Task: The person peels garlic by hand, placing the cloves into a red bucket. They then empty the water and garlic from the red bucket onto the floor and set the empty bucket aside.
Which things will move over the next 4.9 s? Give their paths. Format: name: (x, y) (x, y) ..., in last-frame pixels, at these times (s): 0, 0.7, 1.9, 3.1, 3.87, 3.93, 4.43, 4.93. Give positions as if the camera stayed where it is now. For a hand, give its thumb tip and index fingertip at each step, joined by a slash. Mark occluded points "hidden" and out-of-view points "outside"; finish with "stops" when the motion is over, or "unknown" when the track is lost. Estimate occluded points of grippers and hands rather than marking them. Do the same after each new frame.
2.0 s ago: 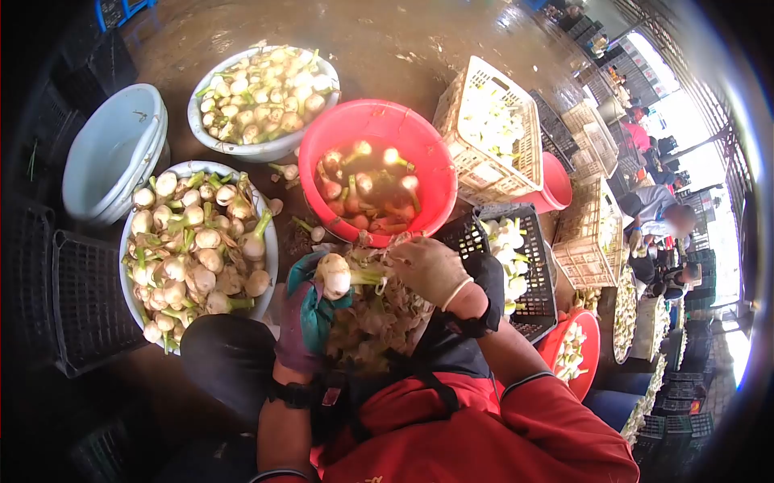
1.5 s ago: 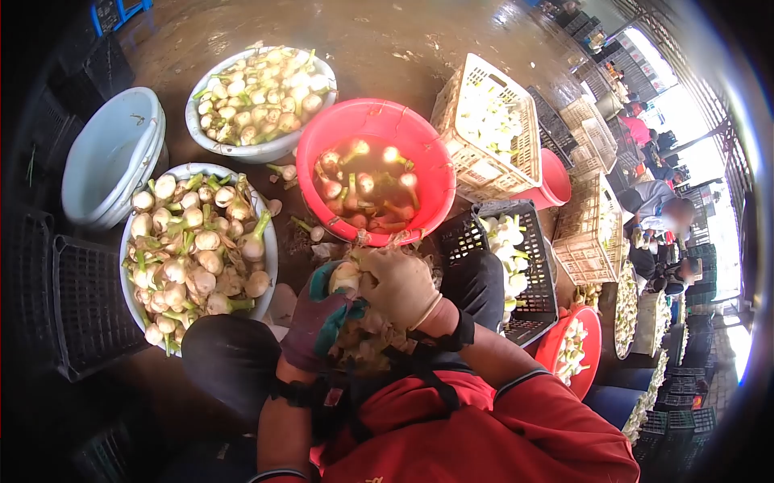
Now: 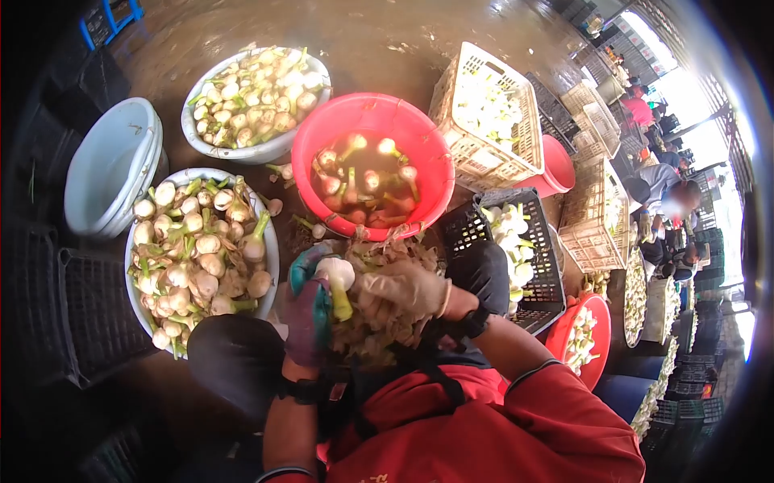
garlic bulb with green stem: hidden hidden (328, 259) (339, 274) (357, 295) (358, 299) (347, 289) (321, 283)
left hand: (320, 275)/(321, 252) (352, 297)/(341, 259) (343, 277)/(319, 242) (336, 283)/(335, 256) (369, 321)/(365, 263) (369, 326)/(367, 264) (355, 305)/(350, 274) (309, 301)/(313, 255)
right hand: (367, 291)/(367, 297) (388, 192)/(389, 181) (351, 259)/(348, 242) (363, 272)/(370, 269) (370, 287)/(365, 288) (373, 288)/(368, 291) (383, 266)/(377, 277) (400, 254)/(397, 253)

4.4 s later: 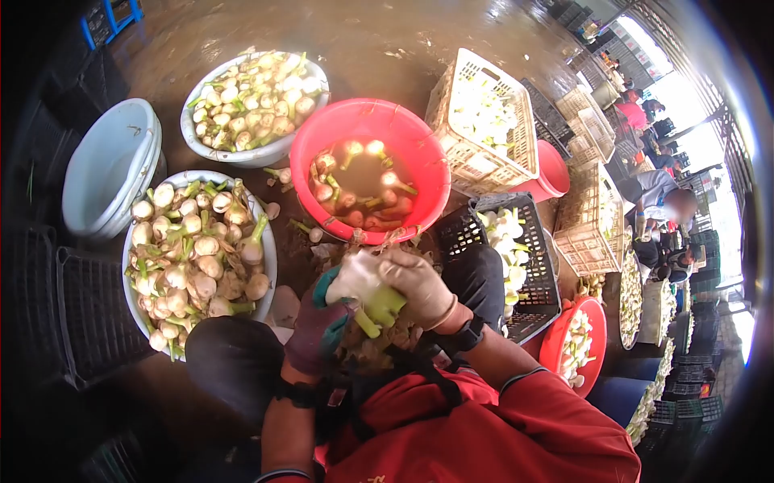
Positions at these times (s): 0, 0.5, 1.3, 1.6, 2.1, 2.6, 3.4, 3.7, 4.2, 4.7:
garlic bulb with green stem: (346, 290) (321, 284) hidden hidden hidden hidden hidden hidden hidden hidden
garlic bulb with green stem: hidden hidden hidden hidden (361, 188) (333, 261) (329, 268) (340, 280) (340, 278) (343, 286)
left hand: (353, 306)/(349, 275) (309, 301)/(313, 256) (363, 305)/(352, 262) (359, 295)/(353, 259) (350, 282)/(335, 254) (329, 275)/(318, 242) (335, 284)/(323, 250) (333, 296)/(331, 261) (343, 294)/(338, 262) (324, 289)/(330, 261)
right hand: (381, 268)/(375, 279) (398, 257)/(394, 255) (396, 190)/(395, 181) (341, 177)/(340, 171) (378, 195)/(376, 190) (360, 255)/(355, 247) (349, 272)/(358, 268) (368, 264)/(375, 264) (362, 277)/(370, 274) (398, 272)/(405, 266)

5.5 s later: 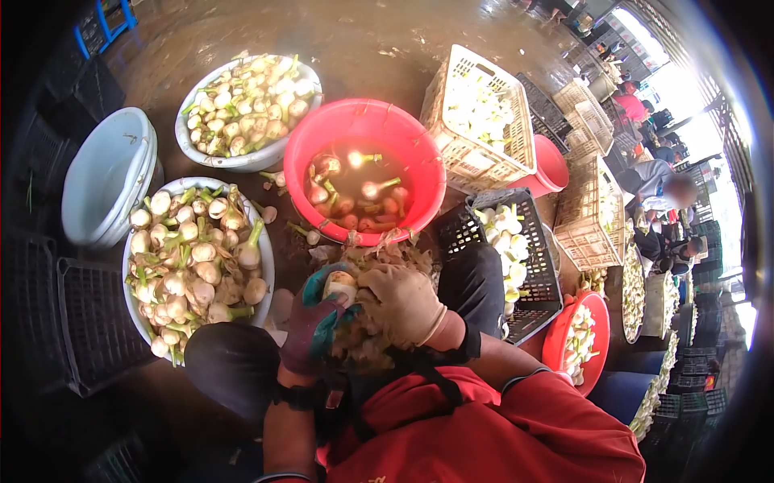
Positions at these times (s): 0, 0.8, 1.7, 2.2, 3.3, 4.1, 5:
garlic bulb with green stem: (340, 287) (347, 292) (321, 286) (451, 223) hidden hidden hidden
garlic bulb with green stem: hidden hidden hidden hidden hidden (350, 210) (336, 271)
left hand: (338, 293)/(343, 269) (355, 314)/(354, 273) (315, 296)/(319, 264) (346, 297)/(329, 262) (358, 278)/(350, 255) (320, 263)/(323, 244) (340, 287)/(324, 256)
right hand: (363, 294)/(365, 285) (364, 298)/(365, 289) (407, 239)/(404, 232) (443, 252)/(429, 246) (358, 191)/(351, 179) (382, 217)/(370, 206) (350, 273)/(358, 272)

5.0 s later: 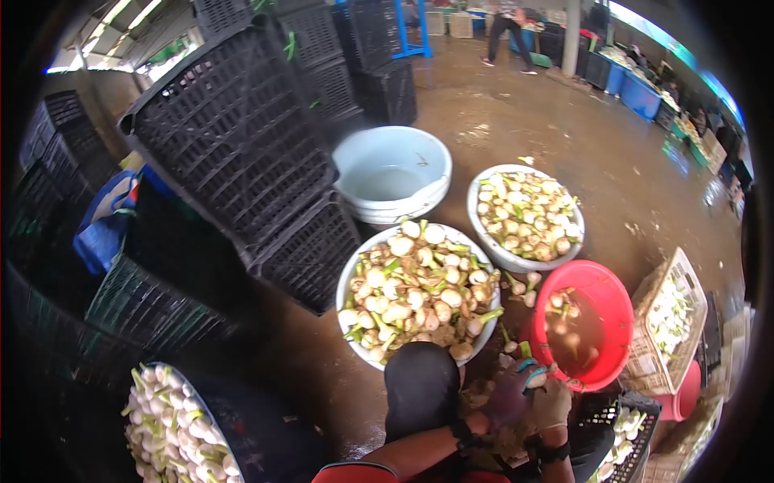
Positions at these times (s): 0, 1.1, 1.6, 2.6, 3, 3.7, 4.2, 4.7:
garlic bulb with green stem: (536, 379) (537, 381) (532, 379) (533, 383) (534, 391) (535, 395) (528, 378) (564, 380)
left hand: (533, 390)/(543, 365) (537, 391)/(542, 369) (530, 383)/(530, 362) (536, 391)/(542, 381) (536, 396)/(547, 377) (530, 404)/(537, 386) (520, 378)/(535, 360) (527, 390)/(535, 367)
right hand: (539, 387)/(543, 389) (550, 390)/(553, 387) (550, 382)/(551, 384) (548, 389)/(550, 394) (541, 402)/(545, 398) (546, 398)/(545, 395) (595, 386)/(591, 380) (568, 407)/(561, 404)

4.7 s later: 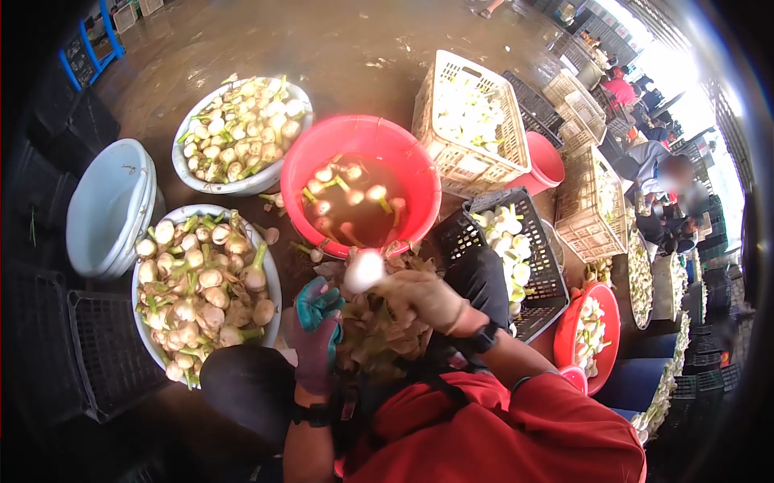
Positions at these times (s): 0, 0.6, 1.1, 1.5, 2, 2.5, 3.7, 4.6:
garlic bulb with green stem: hidden hidden (336, 217) (327, 280) (335, 291) (334, 300) (352, 316) (532, 192)
left hand: (331, 315)/(321, 283) (345, 306)/(334, 282) (339, 288)/(329, 267) (335, 299)/(311, 265) (342, 307)/(324, 276) (314, 305)/(323, 282) (346, 326)/(352, 292) (347, 308)/(343, 279)
right hand: (397, 292)/(386, 295) (369, 199)/(366, 181) (345, 231)/(331, 213) (350, 281)/(348, 270) (357, 282)/(355, 277) (372, 298)/(373, 284) (393, 270)/(386, 266) (451, 209)/(441, 202)

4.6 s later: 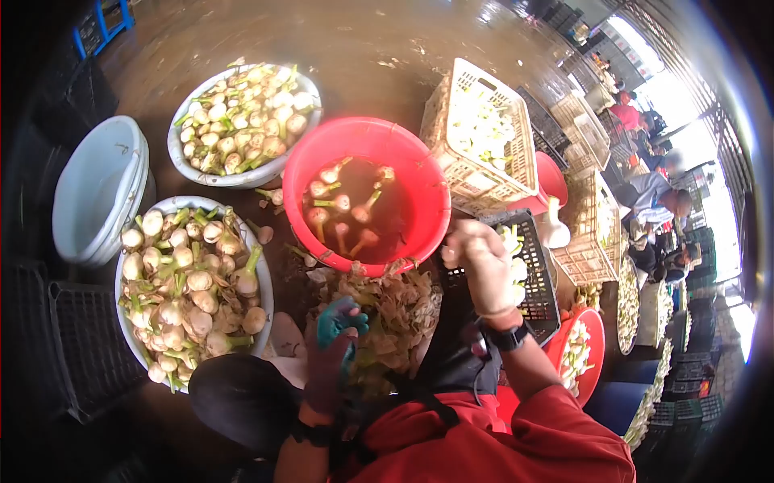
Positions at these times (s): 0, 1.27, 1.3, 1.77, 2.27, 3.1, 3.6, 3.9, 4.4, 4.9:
garlic bulb with green stem: hidden (321, 302) (321, 302) (344, 321) (347, 327) (366, 333) (343, 324) (350, 316) (390, 281) hidden
left hand: (351, 332)/(346, 299) (326, 312)/(306, 294) (323, 313)/(305, 295) (328, 337)/(328, 303) (350, 336)/(349, 307) (357, 353)/(366, 341) (350, 338)/(346, 302) (346, 328)/(347, 303) (342, 328)/(345, 308) (354, 331)/(350, 302)
right hand: (471, 238)/(460, 228) (340, 298)/(337, 292) (341, 297)/(340, 294) (373, 304)/(374, 307) (367, 334)/(372, 326) (389, 335)/(382, 335) (426, 308)/(423, 300) (363, 350)/(366, 355) (412, 298)/(401, 301) (471, 249)/(459, 248)

